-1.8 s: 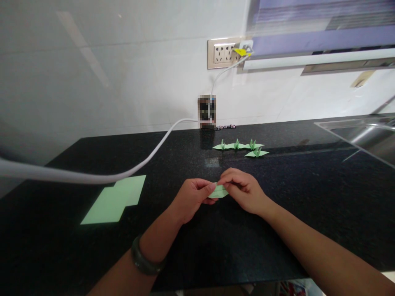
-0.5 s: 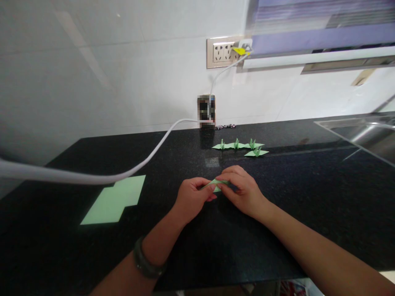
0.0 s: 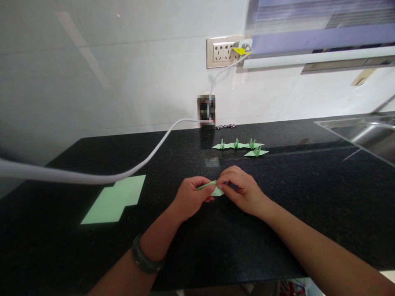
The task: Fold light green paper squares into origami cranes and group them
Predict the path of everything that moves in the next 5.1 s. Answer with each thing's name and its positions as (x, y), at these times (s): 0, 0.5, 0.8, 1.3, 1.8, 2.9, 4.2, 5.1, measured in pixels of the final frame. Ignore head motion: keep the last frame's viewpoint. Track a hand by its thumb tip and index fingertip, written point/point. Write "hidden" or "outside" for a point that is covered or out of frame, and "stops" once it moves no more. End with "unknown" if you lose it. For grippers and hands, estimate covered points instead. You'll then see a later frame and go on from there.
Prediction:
partly folded light green origami paper: (215, 188) (218, 195) (217, 194) (216, 192) (219, 197) (209, 178) (211, 180) (211, 183)
left hand: (216, 186)/(217, 189) (216, 191)/(217, 198) (217, 192)/(218, 197) (217, 191)/(217, 195) (218, 194)/(218, 199) (208, 176)/(207, 182) (213, 182)/(210, 190) (215, 183)/(212, 195)
right hand: (222, 186)/(218, 186) (224, 190)/(222, 192) (223, 192)/(221, 194) (220, 192)/(218, 194) (223, 192)/(222, 194) (218, 184)/(214, 186) (220, 191)/(214, 191) (219, 190)/(215, 194)

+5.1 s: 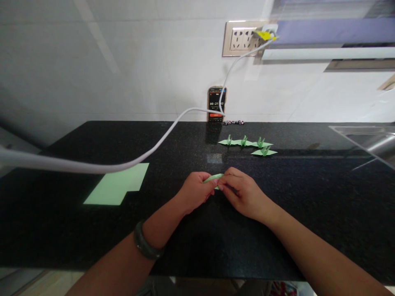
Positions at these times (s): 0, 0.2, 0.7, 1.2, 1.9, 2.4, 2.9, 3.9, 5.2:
partly folded light green origami paper: (216, 179) (216, 180) (217, 183) (217, 177) (220, 177) (221, 179) (223, 181) (222, 186) (221, 186)
left hand: (220, 179)/(216, 191) (220, 180)/(217, 193) (223, 183)/(218, 194) (220, 182)/(216, 189) (222, 185)/(218, 188) (222, 187)/(219, 193) (223, 184)/(219, 174) (221, 182)/(220, 184) (221, 181)/(221, 184)
right hand: (224, 187)/(219, 190) (223, 187)/(220, 191) (223, 188)/(223, 191) (229, 176)/(229, 165) (223, 185)/(223, 172) (228, 185)/(221, 168) (228, 183)/(223, 181) stops

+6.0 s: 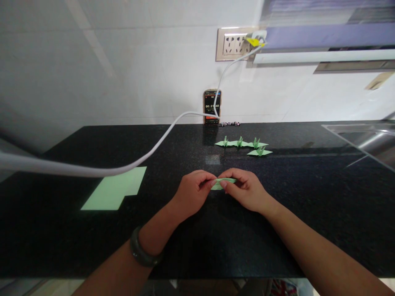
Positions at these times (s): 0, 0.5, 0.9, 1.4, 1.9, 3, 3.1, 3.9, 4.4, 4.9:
right hand: (222, 183)/(219, 183) (224, 182)/(220, 185) (224, 184)/(219, 186) (224, 183)/(220, 186) (222, 184)/(220, 187) (220, 180)/(219, 183) (222, 177)/(219, 185) (222, 179)/(221, 177) stops

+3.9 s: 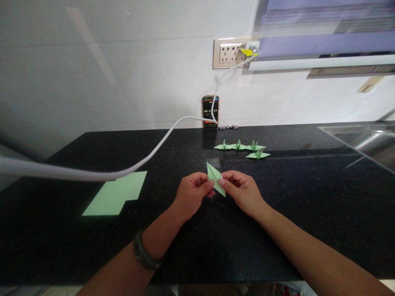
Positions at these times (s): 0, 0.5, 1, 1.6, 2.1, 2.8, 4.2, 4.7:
left hand: (216, 182)/(215, 184) (216, 183)/(216, 182) (218, 186)/(216, 187) (221, 192)/(219, 192) (220, 195)/(221, 196) (220, 195)/(223, 195) (215, 185)/(218, 185) (214, 185)/(217, 185)

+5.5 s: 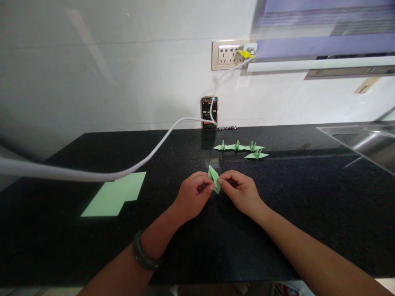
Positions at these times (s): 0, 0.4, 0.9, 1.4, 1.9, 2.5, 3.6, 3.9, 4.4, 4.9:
left hand: (213, 185)/(216, 186) (213, 184)/(214, 183) (214, 184)/(210, 180) (215, 185)/(215, 182) (216, 185)/(212, 183) (213, 181)/(215, 182) (212, 180)/(212, 179) (212, 180)/(211, 176) (213, 183)/(211, 173) (215, 182)/(214, 182)

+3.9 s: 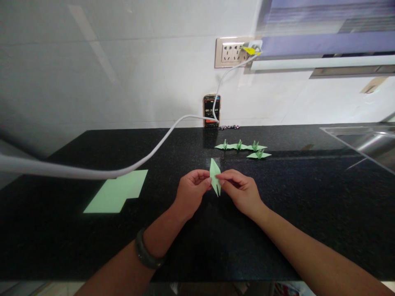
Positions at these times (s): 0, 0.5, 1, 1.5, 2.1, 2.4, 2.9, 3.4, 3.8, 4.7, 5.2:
partly folded light green origami paper: (215, 177) (217, 178) (218, 182) (219, 185) (222, 191) (222, 193) (213, 179) (212, 181) (206, 176) (201, 171) (211, 179)
left hand: (214, 179)/(213, 176) (215, 182)/(213, 172) (217, 182)/(216, 181) (218, 187)/(218, 187) (223, 195)/(222, 200) (224, 196)/(219, 202) (215, 182)/(213, 188) (216, 183)/(214, 186) (210, 177)/(210, 180) (203, 170)/(199, 181) (217, 182)/(218, 182)
right hand: (221, 182)/(216, 179) (220, 181)/(220, 181) (222, 181)/(220, 182) (221, 183)/(222, 182) (219, 186)/(223, 190) (227, 173)/(230, 184) (217, 186)/(218, 192) (216, 187)/(220, 195) (218, 183)/(218, 189) (218, 186)/(216, 193) (218, 184)/(222, 189)

